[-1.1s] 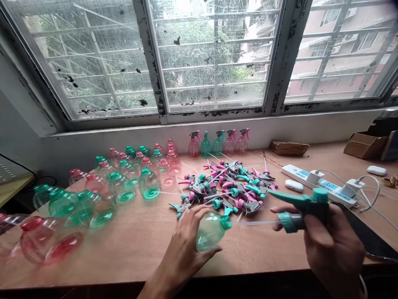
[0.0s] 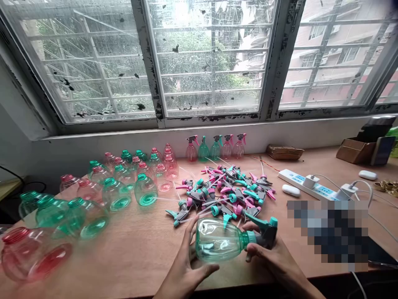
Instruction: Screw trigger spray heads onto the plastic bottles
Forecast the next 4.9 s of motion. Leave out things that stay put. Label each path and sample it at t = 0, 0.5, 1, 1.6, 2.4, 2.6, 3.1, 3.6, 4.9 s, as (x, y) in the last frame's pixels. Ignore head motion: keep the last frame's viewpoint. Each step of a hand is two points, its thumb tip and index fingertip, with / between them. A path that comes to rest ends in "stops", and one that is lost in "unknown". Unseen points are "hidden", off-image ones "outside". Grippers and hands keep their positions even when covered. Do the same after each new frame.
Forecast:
teal and grey trigger spray head: (264, 233) (261, 235) (263, 242) (267, 241) (266, 238) (266, 240) (266, 238) (265, 239) (268, 235)
left hand: (217, 264)/(198, 214) (213, 267)/(200, 216) (207, 248)/(197, 213) (215, 265)/(198, 213) (214, 263)/(202, 215) (215, 264)/(193, 213) (217, 267)/(194, 213) (215, 265)/(194, 214) (216, 261)/(198, 213)
right hand: (245, 242)/(244, 230) (243, 244)/(243, 242) (241, 246)/(244, 241) (244, 247)/(243, 239) (244, 243)/(243, 239) (244, 245)/(244, 240) (246, 243)/(242, 238) (244, 244)/(244, 240) (248, 237)/(243, 234)

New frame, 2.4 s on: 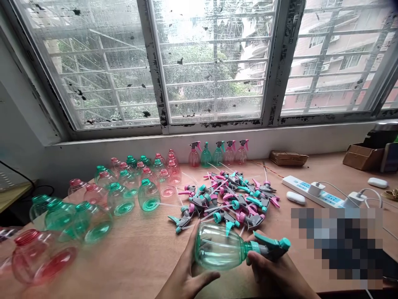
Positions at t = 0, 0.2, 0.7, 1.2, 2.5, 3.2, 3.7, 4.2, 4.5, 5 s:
left hand: (217, 271)/(204, 221) (218, 273)/(196, 219) (220, 276)/(196, 219) (218, 274)/(196, 220) (219, 270)/(201, 219) (217, 276)/(204, 222) (215, 273)/(201, 222) (214, 272)/(206, 224) (215, 271)/(200, 221) (217, 274)/(198, 219)
right hand: (248, 252)/(247, 247) (248, 254)/(248, 249) (250, 252)/(246, 246) (248, 252)/(248, 249) (251, 245)/(247, 243) stops

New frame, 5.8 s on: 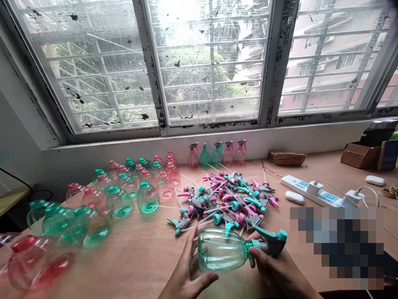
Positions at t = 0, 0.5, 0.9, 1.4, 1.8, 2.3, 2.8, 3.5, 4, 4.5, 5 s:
left hand: (215, 275)/(202, 224) (215, 276)/(202, 222) (218, 277)/(201, 223) (220, 285)/(203, 225) (219, 281)/(205, 225) (220, 278)/(207, 225) (219, 281)/(208, 227) (219, 283)/(207, 227) (219, 289)/(203, 224) (219, 280)/(202, 224) (218, 278)/(202, 224)

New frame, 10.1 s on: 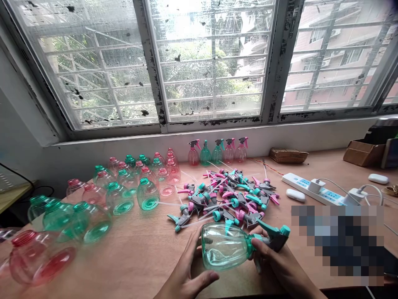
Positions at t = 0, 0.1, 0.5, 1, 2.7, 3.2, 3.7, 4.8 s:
green translucent plastic bottle: (226, 246) (226, 246) (226, 246) (227, 245) (234, 250) (249, 230) (247, 236) (222, 246)
teal and grey trigger spray head: (276, 238) (276, 238) (276, 237) (277, 238) (284, 237) hidden hidden (271, 243)
left hand: (217, 274)/(207, 223) (219, 275)/(209, 224) (218, 274)/(204, 221) (216, 271)/(203, 221) (227, 279)/(218, 226) (247, 254)/(236, 209) (243, 261)/(233, 213) (215, 265)/(202, 218)
right hand: (252, 237)/(250, 241) (252, 237)/(250, 241) (251, 236)/(251, 242) (252, 236)/(250, 241) (268, 235)/(262, 221) unknown

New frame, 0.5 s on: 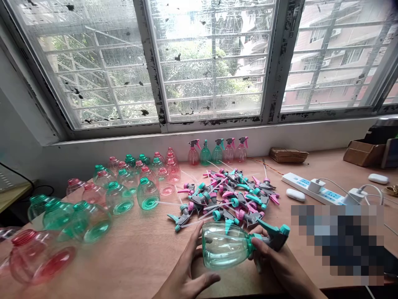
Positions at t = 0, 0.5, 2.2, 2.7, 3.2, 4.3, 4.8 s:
green translucent plastic bottle: (226, 245) (227, 244) (234, 249) (248, 230) (247, 236) (222, 246) (224, 246)
teal and grey trigger spray head: (276, 237) (277, 237) (284, 237) hidden hidden (271, 243) (275, 242)
left hand: (218, 273)/(204, 220) (216, 270)/(203, 221) (227, 279)/(218, 225) (247, 253)/(236, 209) (243, 261)/(233, 213) (215, 264)/(202, 218) (219, 265)/(205, 217)
right hand: (251, 236)/(251, 242) (252, 236)/(250, 241) (268, 235)/(262, 220) unknown

